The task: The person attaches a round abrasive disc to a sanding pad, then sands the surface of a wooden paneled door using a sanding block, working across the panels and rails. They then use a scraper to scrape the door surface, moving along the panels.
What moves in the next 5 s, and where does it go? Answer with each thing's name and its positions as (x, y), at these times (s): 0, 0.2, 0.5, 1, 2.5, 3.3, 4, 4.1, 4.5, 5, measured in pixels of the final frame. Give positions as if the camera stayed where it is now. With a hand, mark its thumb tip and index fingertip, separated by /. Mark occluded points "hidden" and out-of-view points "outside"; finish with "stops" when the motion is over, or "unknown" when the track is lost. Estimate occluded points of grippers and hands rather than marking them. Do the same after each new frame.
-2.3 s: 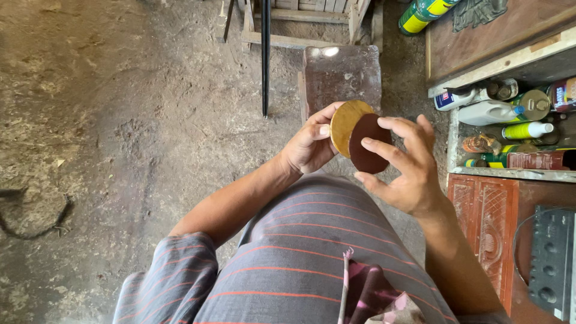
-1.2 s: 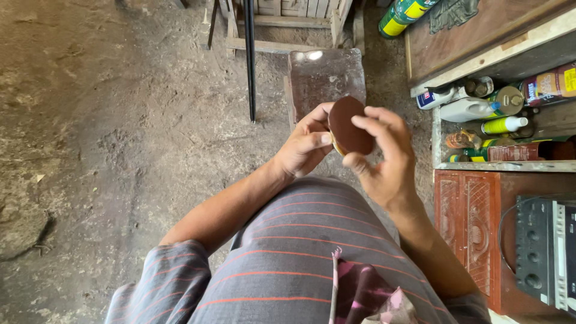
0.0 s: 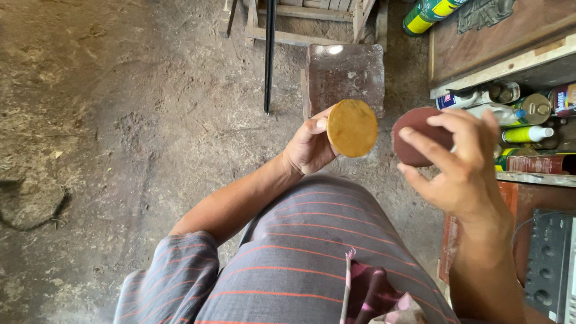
round yellow sanding pad: (352, 128) (355, 117) (356, 115) (346, 153) (355, 116) (365, 120) (360, 117) (358, 119) (344, 127) (351, 129)
maroon abrasive disc with yellow backing: (421, 137) (387, 140) (388, 141) (379, 138) (388, 143) (404, 139) (410, 141) (397, 149) (401, 141) (390, 128)
left hand: (324, 122)/(359, 104) (336, 116)/(357, 101) (334, 113)/(357, 97) (336, 144)/(365, 130) (344, 122)/(350, 101) (365, 124)/(358, 105) (338, 105)/(366, 109) (335, 106)/(365, 109) (322, 142)/(343, 100) (335, 148)/(352, 98)
right hand: (390, 166)/(391, 133) (372, 170)/(373, 144) (375, 167)/(371, 146) (377, 182)/(371, 149) (372, 166)/(375, 147) (397, 161)/(387, 144) (397, 153)/(387, 146) (385, 159)/(374, 157) (405, 169)/(409, 129) (373, 157)/(392, 119)

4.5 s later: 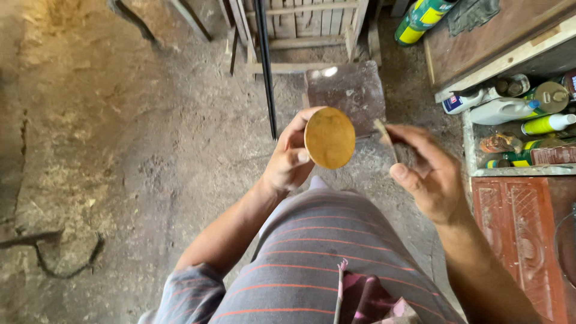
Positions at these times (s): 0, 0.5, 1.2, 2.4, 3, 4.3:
round yellow sanding pad: (329, 138) (338, 138) (347, 135) (369, 159) (339, 132) (346, 140)
maroon abrasive disc with yellow backing: (386, 142) (373, 131) (393, 138) (425, 139) (394, 152) (369, 138)
left hand: (309, 155)/(325, 113) (324, 159)/(334, 110) (342, 162)/(339, 101) (354, 187)/(363, 128) (318, 148)/(330, 98) (337, 143)/(360, 115)
right hand: (395, 168)/(392, 130) (363, 162)/(374, 123) (380, 175)/(382, 131) (411, 178)/(407, 137) (398, 184)/(393, 149) (369, 166)/(356, 150)

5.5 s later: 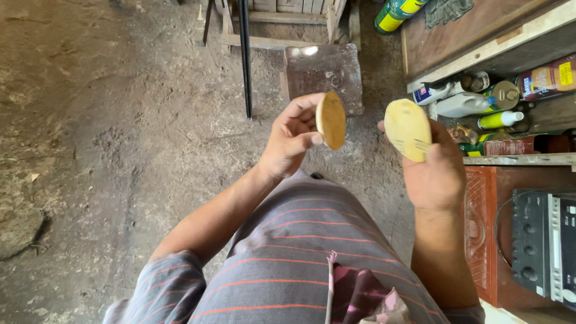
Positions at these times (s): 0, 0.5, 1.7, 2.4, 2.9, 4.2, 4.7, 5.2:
round yellow sanding pad: (331, 121) (323, 138) (296, 141) (324, 119) (322, 112) hidden hidden hidden
maroon abrasive disc with yellow backing: (408, 130) (343, 134) (333, 101) (319, 81) (319, 81) hidden hidden hidden
left hand: (320, 139)/(324, 99) (318, 138)/(338, 112) (282, 132)/(294, 126) (308, 119)/(315, 119) (292, 147)/(297, 155) outside outside outside
right hand: (437, 149)/(410, 115) (341, 179)/(343, 136) (352, 86)/(334, 92) (358, 90)/(355, 97) (352, 136)/(356, 114) outside outside outside

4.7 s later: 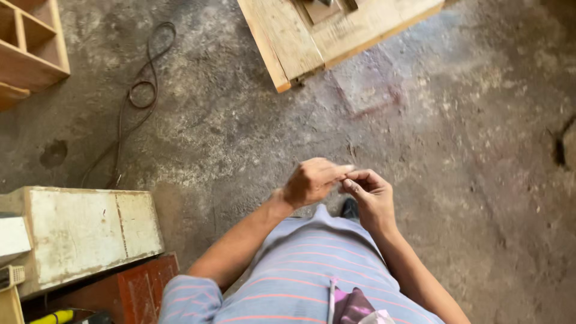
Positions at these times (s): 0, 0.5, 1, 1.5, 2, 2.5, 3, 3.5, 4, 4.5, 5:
wooden-handled metal scraper: hidden outside outside (314, 2) outside outside outside (322, 22) (314, 6) outside outside
left hand: (343, 176)/(348, 167) (242, 130)/(241, 127) (189, 91)/(190, 92) (192, 39)/(192, 40) outside outside outside outside outside outside outside
right hand: (349, 182)/(348, 178) (302, 113)/(307, 113) (294, 57)/(300, 50) (329, 32)/(336, 16) (332, 22)/(341, 24) (314, 40)/(320, 48) (320, 44)/(326, 46) (330, 63)/(335, 61) (334, 51)/(331, 51) (339, 40)/(334, 40) (328, 25)/(320, 35)

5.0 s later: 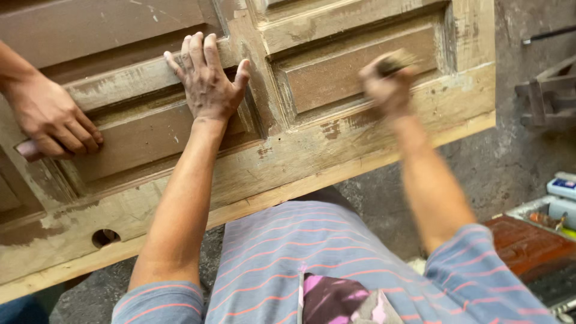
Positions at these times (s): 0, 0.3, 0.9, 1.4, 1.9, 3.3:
wooden-handled metal scraper: (390, 65) (369, 73) (366, 83) (435, 63) (366, 92) (360, 71)
left hand: (250, 55)/(211, 30) (252, 52)/(212, 27) (255, 54)/(216, 29) (259, 54)/(217, 31) (263, 54)/(220, 29) (269, 57)/(229, 35)
right hand: (373, 53)/(371, 67) (357, 66)/(359, 75) (380, 61)/(375, 78) (399, 63)/(397, 69) (373, 70)/(374, 82) (374, 41)/(375, 55)

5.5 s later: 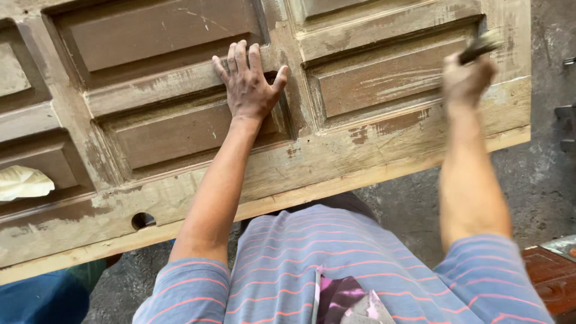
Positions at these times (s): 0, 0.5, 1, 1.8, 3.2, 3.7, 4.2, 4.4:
wooden-handled metal scraper: (477, 49) (441, 42) (352, 68) (438, 174) (400, 197) (393, 186) (400, 181) (403, 180)
left hand: (287, 68)/(254, 46) (289, 67)/(256, 46) (289, 61)/(255, 42) (331, 115)/(325, 115) (357, 215)/(353, 207) (346, 186)/(359, 189) (352, 187)/(359, 186) (354, 185)/(355, 184)
right hand: (445, 39)/(439, 42) (432, 26)/(429, 21) (384, 55)/(372, 68) (409, 163)/(410, 162) (400, 196)/(385, 192) (389, 185)/(380, 186) (391, 179)/(386, 179) (397, 173)/(394, 167)

